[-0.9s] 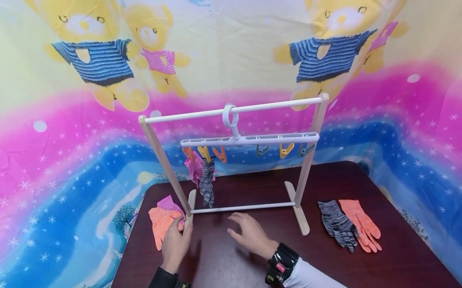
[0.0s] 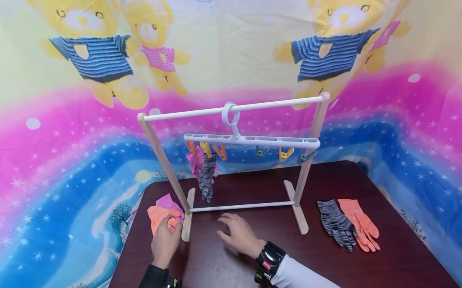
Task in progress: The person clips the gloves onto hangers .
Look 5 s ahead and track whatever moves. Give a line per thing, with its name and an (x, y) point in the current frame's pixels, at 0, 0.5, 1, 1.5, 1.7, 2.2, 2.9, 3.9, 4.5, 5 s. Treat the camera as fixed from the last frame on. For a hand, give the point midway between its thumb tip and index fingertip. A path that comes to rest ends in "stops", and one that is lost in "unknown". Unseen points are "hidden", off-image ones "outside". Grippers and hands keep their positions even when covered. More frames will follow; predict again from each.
left hand: (176, 220) (170, 217) (167, 216) (169, 217) (168, 219) (166, 223) (162, 222) (155, 217) (159, 215) (161, 221)
right hand: (220, 226) (216, 229) (210, 233) (209, 235) (209, 235) (208, 236) (211, 236) (211, 236) (213, 236) (215, 233)

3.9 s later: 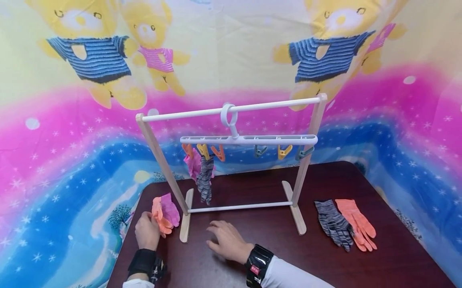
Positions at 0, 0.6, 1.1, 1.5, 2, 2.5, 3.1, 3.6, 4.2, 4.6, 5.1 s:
orange glove: (160, 218) (163, 216) (166, 219) (169, 221) (175, 220) (181, 219) (190, 217) (200, 216) (209, 211) (213, 206) (216, 200)
left hand: (153, 218) (157, 216) (160, 222) (163, 225) (169, 225) (175, 224) (184, 222) (195, 219) (205, 214) (210, 208) (212, 202)
right hand: (209, 237) (211, 236) (213, 233) (214, 232) (218, 230) (222, 228) (229, 224) (235, 221) (241, 214) (245, 207) (245, 197)

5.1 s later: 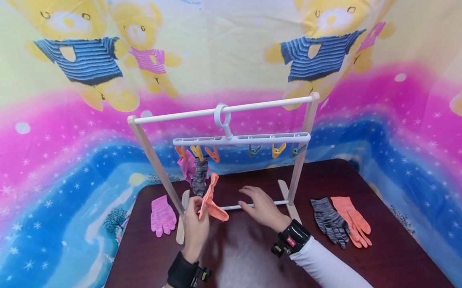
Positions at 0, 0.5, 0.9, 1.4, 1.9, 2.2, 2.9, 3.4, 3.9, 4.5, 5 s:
orange glove: (211, 201) (211, 198) (211, 197) (212, 197) (212, 196) (212, 197) (212, 197) (212, 197) (213, 195) (211, 192) (211, 191)
left hand: (208, 203) (209, 199) (209, 198) (209, 199) (210, 199) (210, 198) (210, 200) (209, 199) (210, 198) (208, 196) (209, 192)
right hand: (241, 198) (235, 186) (229, 174) (221, 160) (212, 153) (210, 156) stops

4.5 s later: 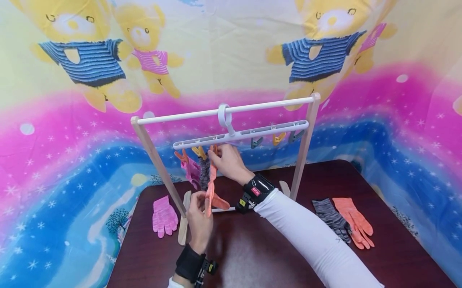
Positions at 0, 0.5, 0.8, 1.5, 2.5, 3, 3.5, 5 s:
orange glove: (212, 193) (212, 191) (212, 190) (214, 189) (215, 191) (216, 193) (216, 193) (221, 184)

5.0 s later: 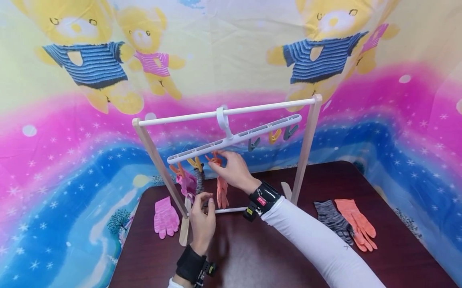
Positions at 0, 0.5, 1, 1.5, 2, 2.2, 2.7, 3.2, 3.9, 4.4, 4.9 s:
left hand: (213, 197) (212, 198) (211, 200) (212, 202) (212, 205) (212, 206) (213, 210) (215, 214) (222, 220) (224, 219) (229, 221)
right hand: (212, 159) (217, 159) (224, 164) (230, 173) (234, 180) (236, 184) (238, 192) (240, 198) (243, 206) (244, 208) (249, 209)

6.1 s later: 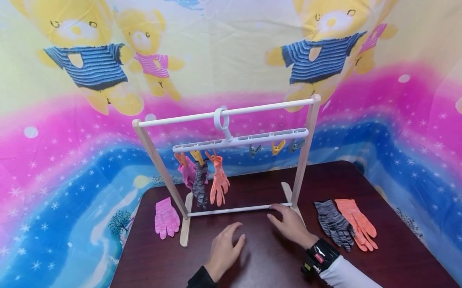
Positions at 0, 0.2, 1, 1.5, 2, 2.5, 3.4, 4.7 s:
gray and black striped glove: (334, 223) (334, 223) (334, 223) (334, 223) (334, 223) (328, 215) (327, 218) (327, 213)
left hand: (245, 230) (246, 231) (255, 234) (262, 236) (269, 241) (274, 242) (275, 242) (272, 237)
right hand: (271, 212) (278, 212) (305, 210) (319, 210) (327, 215) (330, 219) (332, 220) (330, 211)

